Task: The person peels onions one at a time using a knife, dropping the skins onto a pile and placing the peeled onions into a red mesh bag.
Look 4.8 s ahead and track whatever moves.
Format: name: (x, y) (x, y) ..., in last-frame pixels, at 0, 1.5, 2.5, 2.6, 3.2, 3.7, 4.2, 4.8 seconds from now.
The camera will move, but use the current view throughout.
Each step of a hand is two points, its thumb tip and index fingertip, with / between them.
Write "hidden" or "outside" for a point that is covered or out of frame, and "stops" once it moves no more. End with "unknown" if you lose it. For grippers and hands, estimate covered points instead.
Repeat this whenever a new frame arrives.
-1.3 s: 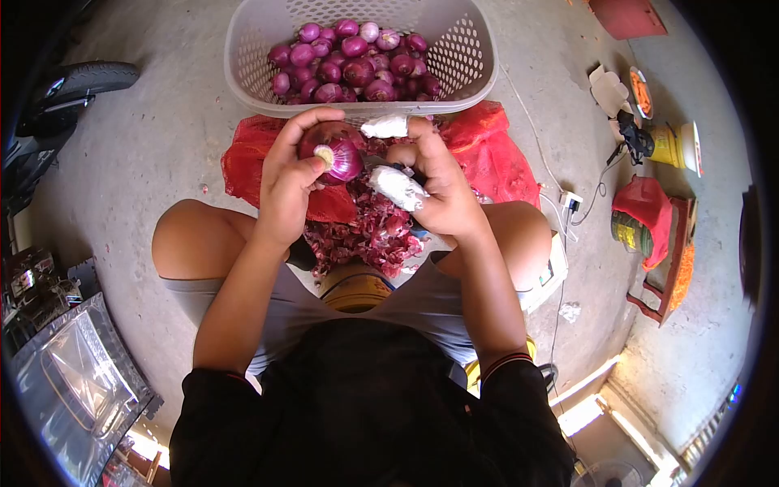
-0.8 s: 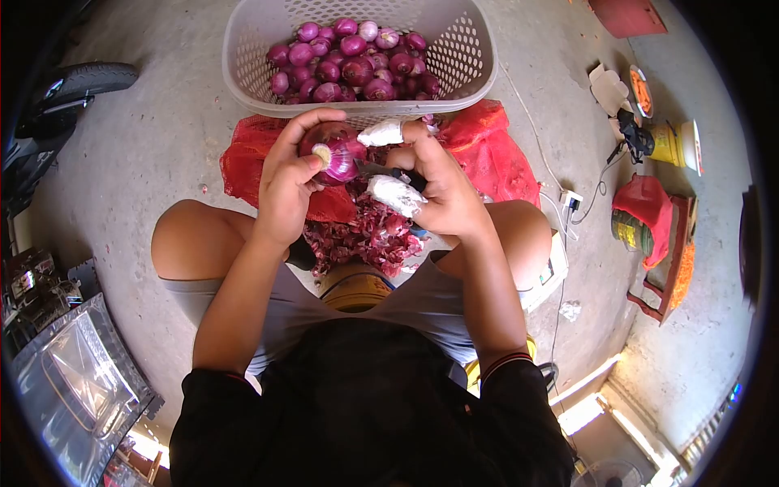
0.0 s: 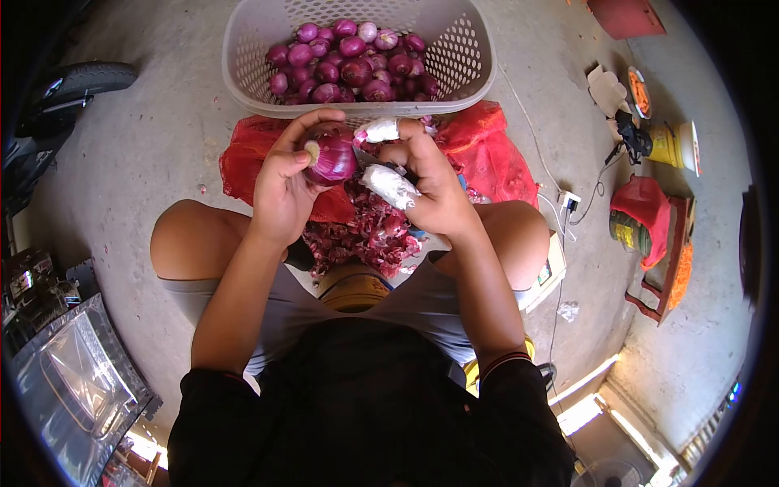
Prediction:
left hand: (299, 150)/(336, 113) (313, 159)/(349, 126) (310, 159)/(339, 122) (310, 159)/(340, 119) (300, 159)/(327, 110) (309, 160)/(338, 114) (308, 157)/(337, 117) (299, 157)/(339, 118)

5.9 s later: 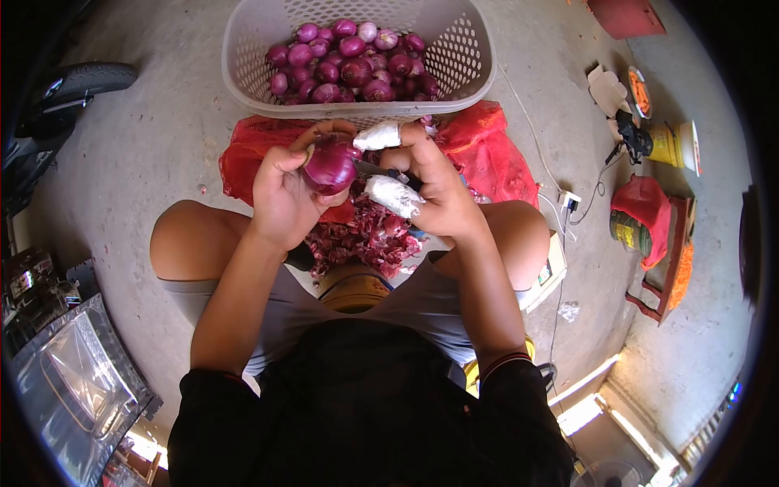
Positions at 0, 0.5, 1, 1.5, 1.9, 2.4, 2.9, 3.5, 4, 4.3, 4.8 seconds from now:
red onion: (330, 163) (330, 166) (331, 166) (328, 164) (331, 165) (329, 164) (329, 164) (335, 153) (340, 156) (346, 158) (343, 162)
small knife with black handle: (387, 173) (386, 172) (377, 156) (390, 171) (384, 159) (386, 167) (370, 153) (380, 160) (375, 145) (379, 144) (399, 160)
left hand: (296, 150)/(350, 129) (297, 144)/(352, 135) (298, 146)/(352, 136) (295, 146)/(349, 134) (298, 145)/(343, 132) (301, 146)/(342, 133) (294, 146)/(336, 131) (324, 151)/(336, 115) (332, 175)/(343, 120) (336, 183)/(341, 125) (328, 186)/(339, 118)
right hand: (372, 191)/(372, 138) (370, 189)/(367, 143) (371, 175)/(372, 132) (383, 189)/(374, 132) (392, 184)/(380, 126) (386, 189)/(376, 129) (369, 174)/(369, 135) (377, 175)/(378, 122) (374, 163)/(372, 129) (380, 162)/(375, 127) (408, 136)/(407, 102)

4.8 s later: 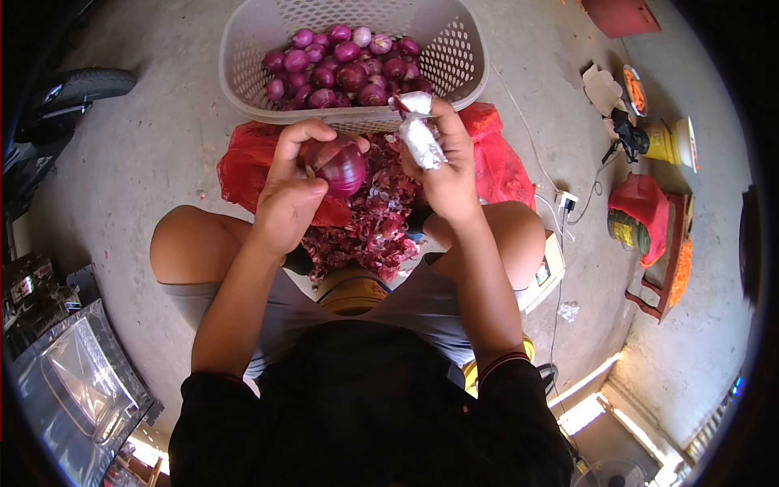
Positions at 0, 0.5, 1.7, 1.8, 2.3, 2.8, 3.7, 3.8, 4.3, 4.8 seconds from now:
red onion: (336, 166) (341, 149) (340, 161) stops
small knife with black handle: (391, 163) (408, 176) (390, 171) (389, 168) (385, 145) (394, 174) (391, 165) (394, 162) (390, 170) (393, 173)
left hand: (321, 188)/(331, 123) (342, 167)/(336, 113) (357, 176)/(354, 128) (355, 175)/(353, 126) (354, 179)/(351, 121) (345, 170)/(345, 123) (349, 179)/(350, 128) (349, 181)/(352, 127) (341, 171)/(341, 117) (338, 171)/(342, 122)
right hand: (399, 139)/(398, 106) (389, 187)/(398, 129) (387, 190)/(377, 144) (383, 186)/(373, 143) (383, 167)/(381, 125) (392, 195)/(379, 138) (391, 187)/(378, 141) (388, 183)/(381, 141) (378, 196)/(379, 138) (379, 191)/(380, 142)

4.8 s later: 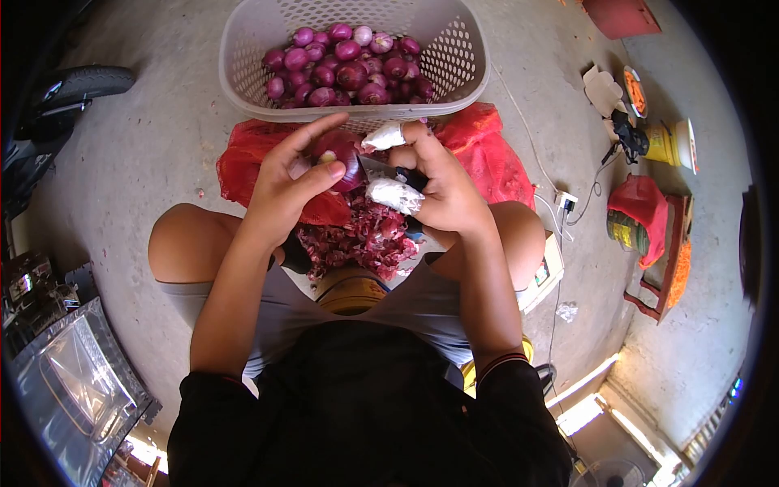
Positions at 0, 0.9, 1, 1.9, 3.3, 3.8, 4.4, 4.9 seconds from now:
red onion: (337, 158) (338, 162) (339, 162) (334, 164) (326, 162) stops
small knife with black handle: (393, 172) (392, 165) (392, 164) (388, 180) (364, 152) (377, 166) (370, 168) (365, 155)
left hand: (338, 169)/(343, 120) (336, 167)/(343, 119) (335, 170)/(346, 121) (328, 161)/(349, 122) (307, 153)/(341, 122) (297, 147)/(335, 120) stops
right hand: (379, 190)/(381, 141) (389, 184)/(380, 142) (389, 184)/(380, 141) (375, 200)/(377, 145) (358, 170)/(359, 140) (362, 186)/(370, 133) (353, 188)/(360, 137) (357, 176)/(363, 134)

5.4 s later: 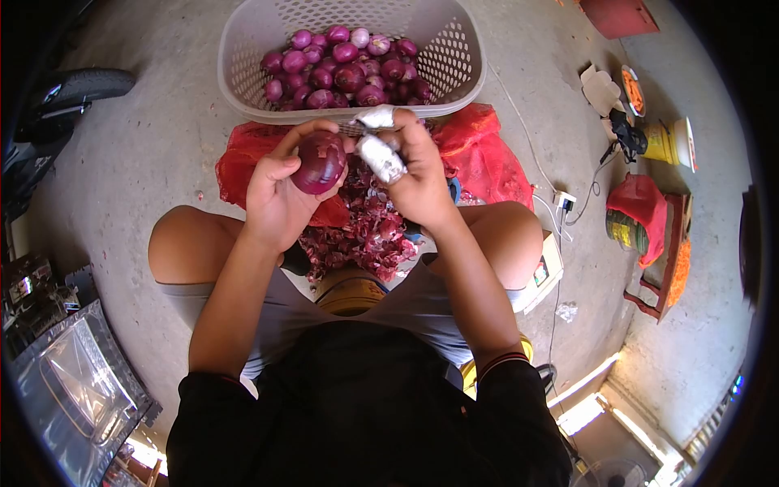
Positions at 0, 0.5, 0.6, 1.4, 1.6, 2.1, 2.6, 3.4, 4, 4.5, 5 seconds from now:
red onion: (319, 162) (322, 152) (323, 151) (323, 159) (322, 159) (326, 162) (326, 147) (329, 160) (326, 159) stops
small knife with black handle: (362, 134) (369, 163) (370, 163) (370, 166) (370, 168) (370, 157) (374, 166) (372, 166) (367, 144) (366, 170) (362, 161)
left hand: (291, 156)/(331, 127) (326, 165)/(333, 119) (326, 165)/(335, 120) (329, 175)/(335, 127) (329, 175)/(336, 123) (325, 180)/(333, 128) (312, 167)/(326, 105) (308, 156)/(344, 121) (297, 150)/(337, 120) (299, 144)/(341, 123) (295, 143)/(341, 123)
right hand: (364, 159)/(369, 120) (363, 182)/(371, 120) (364, 183)/(370, 122) (363, 182)/(364, 129) (360, 187)/(366, 135) (360, 176)/(363, 140) (359, 184)/(367, 131) (364, 185)/(364, 146) (365, 164)/(371, 119) (346, 192)/(357, 134) (353, 184)/(357, 141)

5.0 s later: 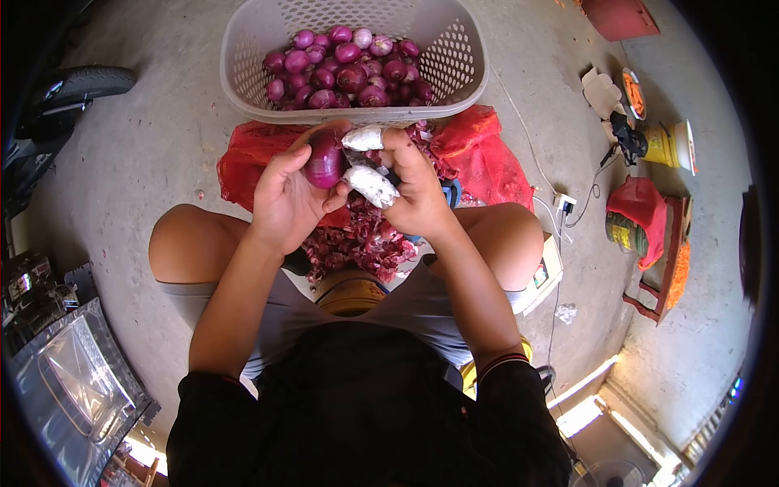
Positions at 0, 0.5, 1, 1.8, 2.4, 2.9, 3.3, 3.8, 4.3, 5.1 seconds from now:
small knife with black handle: (365, 162) (387, 126) (375, 166) (370, 145) (378, 171) (384, 179) (385, 173) stops
left hand: (299, 143)/(345, 123) (284, 154)/(334, 123) (308, 158)/(333, 117) (311, 173)/(349, 136) (303, 153)/(336, 131) (322, 167)/(342, 137) (332, 186)/(345, 145) (353, 185)/(342, 129) stops
right hand: (356, 184)/(360, 141) (380, 144)/(389, 108) (367, 188)/(379, 127) (366, 164)/(372, 130) (365, 191)/(370, 133) (363, 200)/(369, 140) (365, 194)/(362, 148) (381, 191)/(383, 130) (380, 191)/(382, 136) (374, 194)/(380, 132)

